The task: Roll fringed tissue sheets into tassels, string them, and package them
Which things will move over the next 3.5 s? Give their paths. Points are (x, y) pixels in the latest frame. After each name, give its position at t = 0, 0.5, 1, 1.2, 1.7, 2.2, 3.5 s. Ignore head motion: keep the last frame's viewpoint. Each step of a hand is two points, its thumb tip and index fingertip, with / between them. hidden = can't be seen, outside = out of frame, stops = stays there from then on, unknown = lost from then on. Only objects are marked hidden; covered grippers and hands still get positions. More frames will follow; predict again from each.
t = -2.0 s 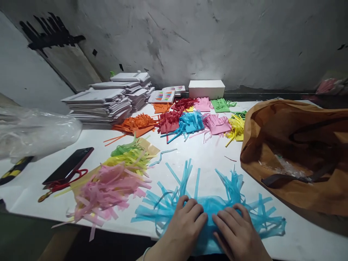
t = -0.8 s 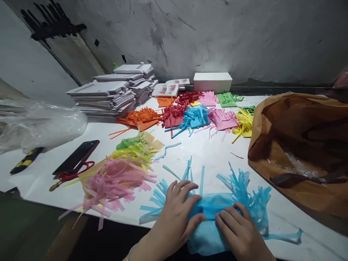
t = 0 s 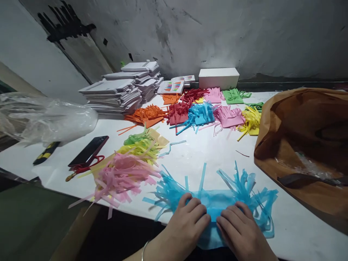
blue fringed tissue sheet: (214, 213) (212, 213) (208, 213) (211, 216) (216, 219) (220, 219) (217, 211)
left hand: (203, 220)/(213, 225) (197, 212)/(200, 220) (197, 212)/(204, 216) (203, 214)/(208, 217) (205, 215)/(206, 222) (204, 214)/(207, 220) (215, 220)/(215, 223)
right hand: (223, 221)/(217, 222) (228, 207)/(226, 213) (224, 216)/(215, 215) (218, 216)/(213, 219) (239, 230)/(225, 224) (239, 226)/(234, 227) (226, 217)/(217, 212)

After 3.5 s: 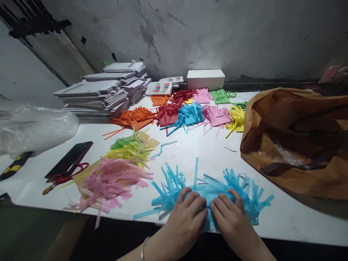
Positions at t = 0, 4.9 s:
blue fringed tissue sheet: (208, 205) (209, 229)
left hand: (207, 214)/(207, 217) (196, 256)/(197, 247)

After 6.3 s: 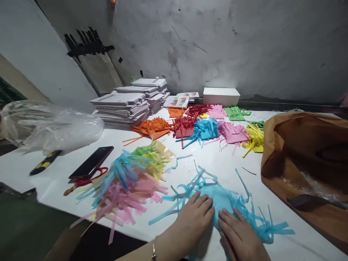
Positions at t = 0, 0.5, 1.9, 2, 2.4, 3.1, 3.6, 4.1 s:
blue fringed tissue sheet: (219, 203) (226, 215) (221, 227) (220, 228) (221, 225) (222, 233) (219, 228) (219, 229)
left hand: (213, 221)/(218, 212) (212, 232)/(223, 226) (205, 236)/(207, 241) (203, 218)/(203, 229) (203, 210)/(202, 217) (211, 233)/(215, 242) (202, 217)/(201, 227) (213, 228)/(216, 227)
right hand: (225, 232)/(218, 219) (317, 251)/(313, 228) (241, 244)/(238, 243) (239, 230)/(238, 231) (243, 219)/(244, 210) (238, 246)/(226, 238) (237, 220)/(240, 233) (225, 231)/(220, 231)

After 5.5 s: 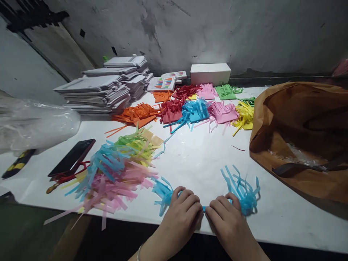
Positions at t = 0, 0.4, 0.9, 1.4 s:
blue fringed tissue sheet: (204, 210) (210, 210) (211, 209) (217, 221)
left hand: (201, 208)/(203, 214) (201, 206)/(202, 212) (199, 206)/(205, 209) (212, 218)/(218, 221)
right hand: (211, 210)/(209, 220) (221, 210)/(218, 216) (226, 207)/(219, 209) (231, 226)/(220, 224)

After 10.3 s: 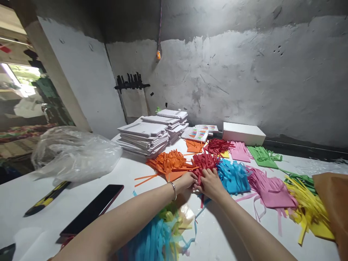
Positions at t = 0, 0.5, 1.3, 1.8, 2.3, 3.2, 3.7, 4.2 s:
right hand: (197, 185)/(200, 180) (201, 186)/(202, 181) (201, 182)/(203, 178) (199, 179)/(203, 175) (200, 177)/(203, 175) (203, 176)/(205, 176) (209, 188)/(199, 174) (208, 186)/(211, 187)

